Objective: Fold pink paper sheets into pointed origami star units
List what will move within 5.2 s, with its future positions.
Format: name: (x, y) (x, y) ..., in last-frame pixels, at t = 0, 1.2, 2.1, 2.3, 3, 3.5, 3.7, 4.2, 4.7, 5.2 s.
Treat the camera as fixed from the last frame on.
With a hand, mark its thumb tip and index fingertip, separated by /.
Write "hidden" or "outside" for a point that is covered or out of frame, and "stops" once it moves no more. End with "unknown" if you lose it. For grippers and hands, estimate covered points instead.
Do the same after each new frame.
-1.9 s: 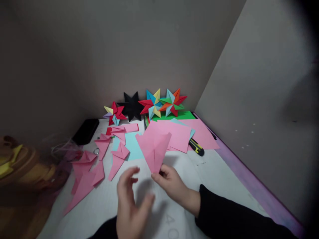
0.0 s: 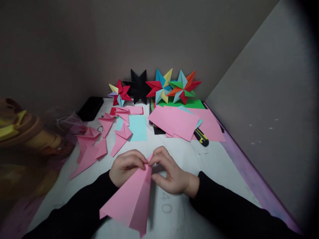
folded pink paper star unit: (132, 202) (133, 142) (132, 148) (136, 151) (134, 141) (128, 140) (126, 140) (127, 138) (128, 137) (133, 138)
left hand: (146, 167)/(146, 172) (148, 156)/(147, 156) (149, 157)/(149, 156) (148, 158)/(149, 156) (148, 154)/(145, 161) (147, 154)/(145, 161) (149, 156)/(147, 159) (148, 156)/(146, 158) (149, 155)/(147, 159) (150, 156)/(151, 159)
right hand: (157, 175)/(150, 166) (152, 159)/(149, 159) (151, 159)/(149, 157) (151, 160)/(147, 157) (148, 159)/(151, 157) (149, 160)/(151, 164) (152, 160)/(153, 164) (150, 160)/(151, 163) (152, 160)/(152, 164) (153, 160)/(153, 164)

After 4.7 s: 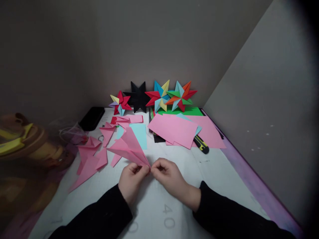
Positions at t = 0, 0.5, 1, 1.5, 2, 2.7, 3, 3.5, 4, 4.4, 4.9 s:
folded pink paper star unit: (129, 147) (133, 147) (125, 143) (128, 146) (138, 147) (147, 150) (149, 151) (148, 151) (154, 151) (157, 150) (154, 148)
left hand: (150, 165)/(148, 169) (151, 166)/(152, 169) (142, 155)/(140, 162) (149, 163)/(149, 167) (153, 167)/(152, 172) (155, 170)/(152, 180) (154, 169)/(151, 177) (154, 168)/(150, 177) (155, 171)/(149, 180) (156, 172)/(150, 183) (153, 169)/(147, 179)
right hand: (153, 170)/(153, 174) (154, 170)/(154, 174) (152, 173)/(152, 178) (152, 172)/(152, 177) (154, 165)/(153, 163) (157, 159)/(159, 167) (151, 165)/(154, 170) (156, 163)/(154, 167) (159, 154)/(163, 164) (150, 166)/(151, 170) (159, 157)/(156, 156)

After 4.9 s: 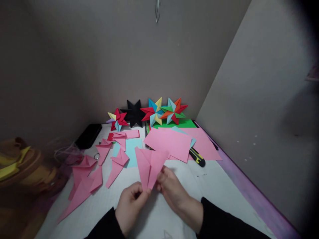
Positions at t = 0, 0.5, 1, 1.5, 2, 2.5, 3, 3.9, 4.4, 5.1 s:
folded pink paper star unit: (151, 165) (158, 161) (155, 163) (150, 164) (167, 150) (163, 192) (168, 201) (160, 168) (158, 170) (157, 172)
left hand: (150, 187)/(144, 200) (150, 190)/(148, 200) (154, 190)/(148, 188) (151, 188)/(146, 201) (153, 193)/(152, 203) (143, 191)/(145, 194) (150, 200)/(147, 197) (140, 183)/(145, 187) (142, 183)/(142, 185) (145, 189)/(152, 182)
right hand: (155, 174)/(152, 173) (153, 172)/(155, 177) (148, 180)/(149, 183) (179, 144)/(173, 147) (157, 165)/(160, 175) (154, 181)/(154, 184) (150, 190)/(151, 192) (145, 181)/(147, 189) (145, 183)/(147, 189) (144, 185)/(141, 184)

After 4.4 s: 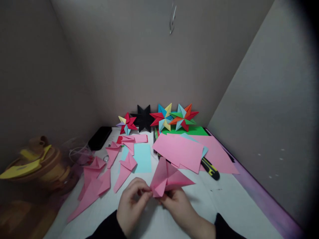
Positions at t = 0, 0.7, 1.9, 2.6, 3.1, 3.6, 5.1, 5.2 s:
folded pink paper star unit: (168, 178) (167, 180) (169, 168) (175, 163) (161, 176) (160, 177) (140, 164) (142, 165)
left hand: (150, 191)/(151, 193) (154, 198)/(162, 191) (155, 192)/(154, 196) (155, 194)/(155, 200) (153, 189)/(154, 197) (151, 187)/(151, 194) (139, 178)/(137, 187) (143, 180)/(140, 189)
right hand: (154, 191)/(156, 198) (154, 193)/(149, 192) (159, 185)/(161, 190) (163, 179)/(165, 187) (152, 195)/(154, 203) (151, 197)/(154, 202) (151, 207)/(156, 207) (151, 202)/(154, 196)

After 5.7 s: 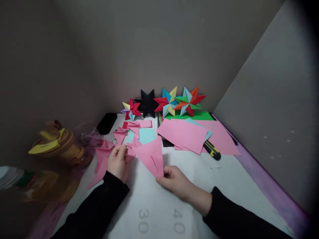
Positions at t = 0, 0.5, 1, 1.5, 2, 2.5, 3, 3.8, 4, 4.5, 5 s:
folded pink paper star unit: (151, 155) (157, 156) (156, 154) (138, 146) (151, 151) (157, 161) (154, 172) (161, 165) (160, 167) (162, 171) (164, 167)
left hand: (127, 145)/(126, 150) (159, 169)/(156, 175) (144, 154)/(144, 155) (145, 155)/(138, 165) (128, 146)/(127, 146) (152, 165)/(156, 165) (153, 164)/(153, 164) (148, 176)/(150, 158) (149, 174)/(153, 168) (151, 176)/(155, 172) (148, 173)/(150, 171)
right hand: (156, 180)/(161, 181) (157, 172)/(159, 176) (158, 172)/(159, 174) (159, 170)/(162, 171) (160, 170)/(167, 175) (162, 165)/(162, 167) (168, 162)/(163, 153) (170, 164)/(164, 161) (169, 167)/(163, 165) (166, 172)/(162, 169) (167, 172)/(164, 169)

